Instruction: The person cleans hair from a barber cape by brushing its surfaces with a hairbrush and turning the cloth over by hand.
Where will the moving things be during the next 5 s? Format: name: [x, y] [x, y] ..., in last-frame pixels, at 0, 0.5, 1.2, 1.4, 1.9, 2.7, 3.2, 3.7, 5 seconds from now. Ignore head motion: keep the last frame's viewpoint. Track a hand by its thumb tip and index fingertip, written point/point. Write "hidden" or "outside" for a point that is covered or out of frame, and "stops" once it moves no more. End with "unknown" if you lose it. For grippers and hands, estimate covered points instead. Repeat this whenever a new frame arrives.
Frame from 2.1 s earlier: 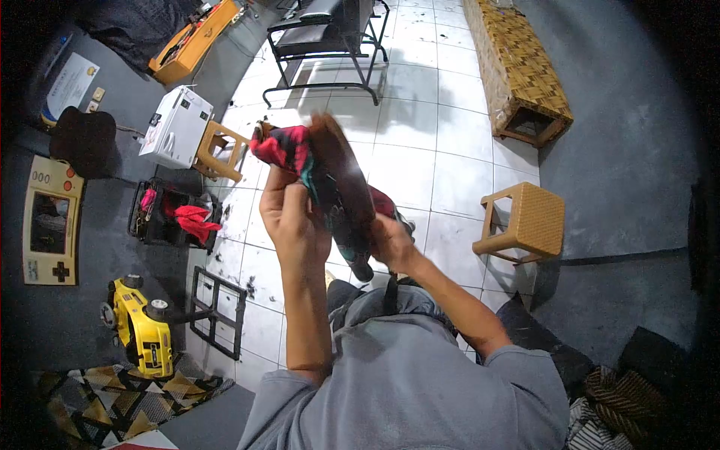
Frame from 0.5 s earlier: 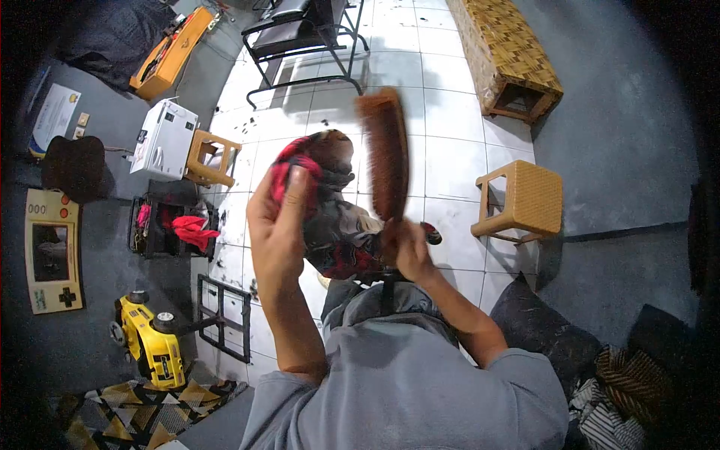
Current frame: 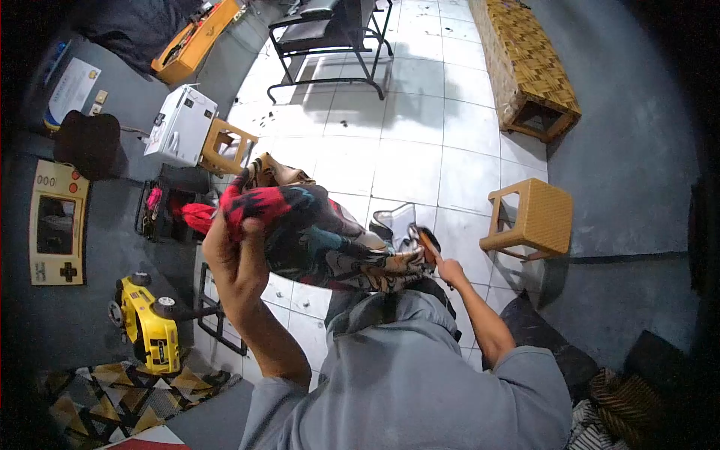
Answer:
colorful patterned barber cape: [315, 236] [315, 215] [322, 235] [301, 224] [313, 236] [297, 264] [258, 262] [301, 261] [317, 251]
wooden hairbrush with brown bristles: [431, 250] [356, 199] [337, 182] [361, 241] [378, 182] [396, 182] [402, 266] [373, 186] [258, 275]
left hand: [250, 218]/[251, 191] [255, 194]/[262, 181] [271, 199]/[277, 197] [208, 198]/[205, 181] [238, 205]/[248, 210] [189, 234]/[208, 252] [116, 268]/[133, 263] [210, 219]/[221, 229] [276, 238]/[274, 239]
right hand: [435, 256]/[440, 265] [389, 232]/[385, 234] [388, 217]/[379, 238] [388, 255]/[387, 257] [406, 218]/[402, 234] [416, 216]/[412, 231] [416, 269]/[421, 270] [379, 258]/[386, 228] [304, 298]/[316, 291]

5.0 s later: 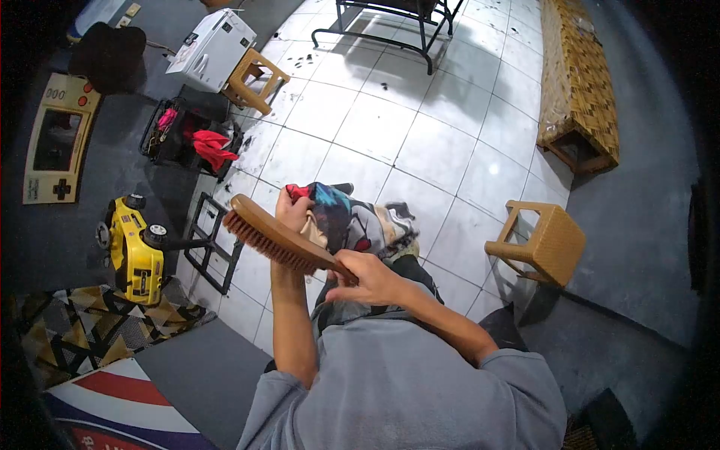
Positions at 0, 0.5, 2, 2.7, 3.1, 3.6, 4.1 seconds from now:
colorful patterned barber cape: [351, 225] [290, 233] [204, 214] [216, 248] [191, 254] [238, 233] [208, 239]
wooden hairbrush with brown bristles: [283, 241] [345, 211] [251, 169] [315, 189] [373, 238] [287, 203] [381, 197]
left hand: [308, 198]/[306, 199] [235, 220]/[218, 204] [194, 234]/[163, 243] [177, 282]/[160, 278] [140, 255]/[138, 263] [226, 250]/[196, 253] [174, 240]/[155, 259]
right hand: [333, 280]/[345, 272] [373, 234]/[377, 234] [300, 200]/[306, 220] [354, 200]/[374, 218] [378, 238]/[396, 240] [331, 206]/[337, 227] [394, 211]/[403, 225]

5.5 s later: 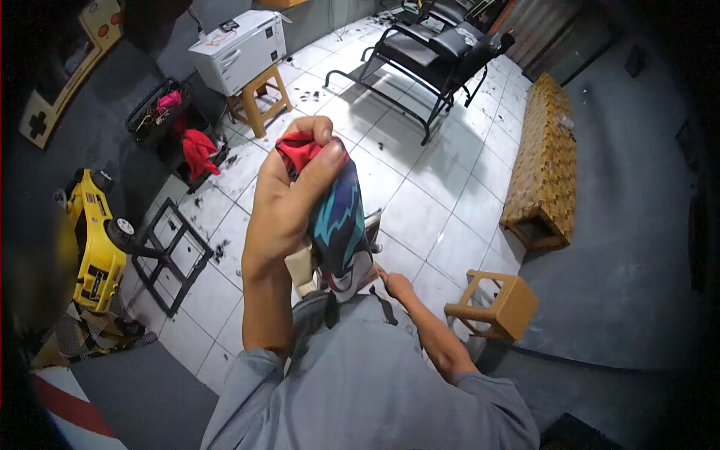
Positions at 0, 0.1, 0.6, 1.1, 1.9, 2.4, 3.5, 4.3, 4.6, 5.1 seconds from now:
colorful patterned barber cape: [338, 219] [313, 214] [272, 156] [227, 165] [282, 105] [291, 101] [343, 161] [359, 159] [356, 143] [334, 137]
wooden hairbrush with brown bristles: [377, 271] [381, 262] [364, 222] [336, 156] [368, 141] [360, 245] [374, 124] [448, 96] [424, 127] [393, 168]
left hand: [342, 153]/[333, 140] [319, 165]/[314, 129] [278, 128]/[281, 102] [236, 133]/[237, 116] [278, 71]/[274, 50] [279, 76]/[280, 44] [325, 115]/[315, 121] [342, 138]/[339, 153] [374, 116]/[365, 128] [334, 94]/[343, 107]
right hand: [379, 273]/[385, 278] [383, 263]/[389, 274] [319, 248]/[316, 237] [339, 191]/[328, 218] [370, 176]/[347, 199] [365, 243]/[375, 259] [347, 194]/[356, 185] [430, 144]/[424, 141] [361, 216]/[355, 215] [399, 204]/[386, 219]

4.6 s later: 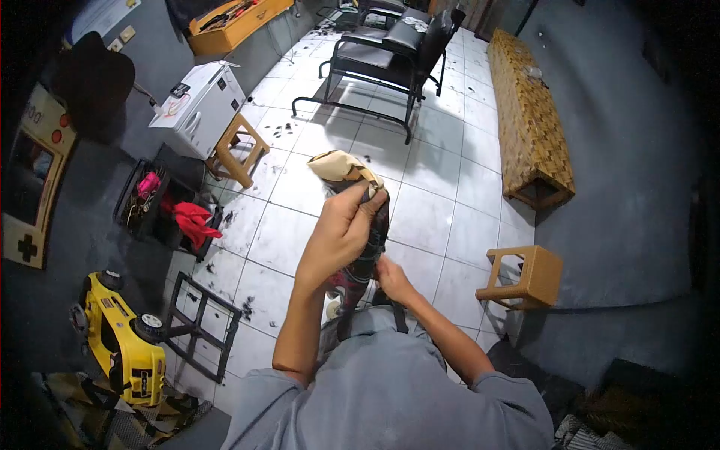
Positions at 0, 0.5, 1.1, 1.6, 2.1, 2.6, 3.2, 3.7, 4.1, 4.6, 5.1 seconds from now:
colorful patterned barber cape: [369, 231] [349, 239] [292, 242] [330, 250] [347, 228] [341, 216] [368, 212] [375, 211] [372, 206] [361, 200] [342, 227]
wooden hairbrush with brown bristles: [420, 166] [398, 205] [393, 284] [361, 252] [386, 192] [387, 282] [376, 242] [446, 186] [390, 262] [405, 276] [391, 243]
left hand: [379, 196]/[372, 208] [333, 193]/[345, 198] [257, 199]/[284, 197] [310, 193]/[324, 197] [319, 191]/[335, 212] [287, 170]/[311, 178] [332, 169]/[352, 169] [348, 177]/[365, 176] [319, 176]/[334, 163] [325, 178]/[338, 169] [335, 250]/[345, 236]
right hand: [382, 263]/[375, 261] [415, 240]/[406, 257] [404, 283]/[412, 290] [374, 267]/[364, 273] [408, 233]/[400, 251] [396, 288]/[404, 295] [387, 266]/[385, 270] [443, 234]/[429, 246] [399, 277]/[402, 279] [423, 282]/[429, 281] [388, 242]/[397, 238]

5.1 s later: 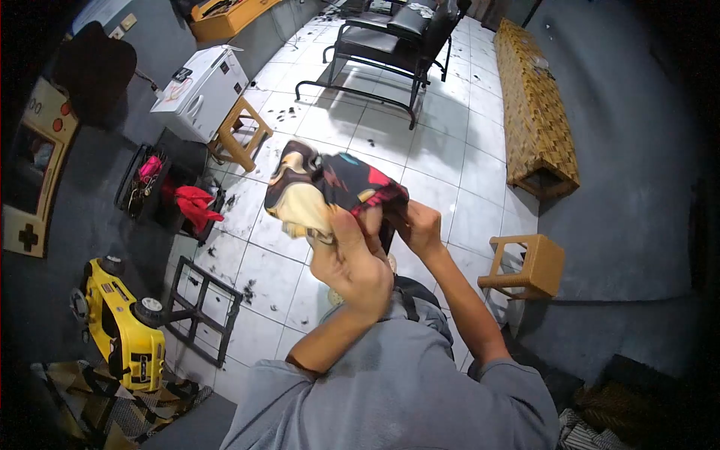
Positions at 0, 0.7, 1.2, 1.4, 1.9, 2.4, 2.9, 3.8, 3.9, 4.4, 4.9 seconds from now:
colorful patterned barber cape: [343, 189] [357, 181] [344, 178] [323, 183] [346, 185] [359, 180] [388, 167] [316, 204] [329, 206] [320, 240] [348, 243]
wooden hairbrush with brown bristles: [394, 219] [407, 208] [379, 253] [391, 234] [350, 209] [415, 158] [392, 256] [407, 266] [401, 226] [355, 249] [415, 184]
left hand: [335, 212]/[346, 199] [327, 142]/[344, 142] [300, 145]/[309, 139] [278, 146]/[284, 133] [316, 141]/[324, 120] [322, 122]/[339, 118] [327, 117]/[349, 105] [245, 112]/[238, 84] [284, 136]/[284, 98] [271, 241]/[283, 184] [316, 192]/[336, 197]
right hand: [391, 219]/[400, 215] [419, 234]/[425, 245] [381, 257]/[383, 261] [400, 246]/[404, 259] [369, 232]/[366, 235] [428, 196]/[417, 218] [399, 260]/[404, 265] [411, 264]/[418, 272] [413, 241]/[416, 253] [368, 258]/[374, 257] [400, 224]/[405, 238]

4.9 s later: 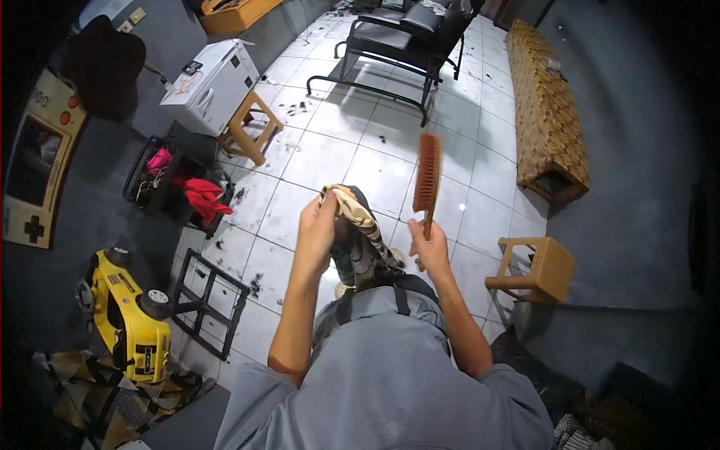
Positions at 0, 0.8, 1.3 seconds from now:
colorful patterned barber cape: [360, 242] [364, 254] [396, 188]
wooden hairbrush with brown bristles: [428, 183] [403, 226] [394, 145]
left hand: [329, 190]/[349, 196] [363, 250]/[367, 253] [388, 180]/[394, 183]
right hand: [411, 224]/[416, 238] [380, 270]/[394, 276] [395, 202]/[405, 193]

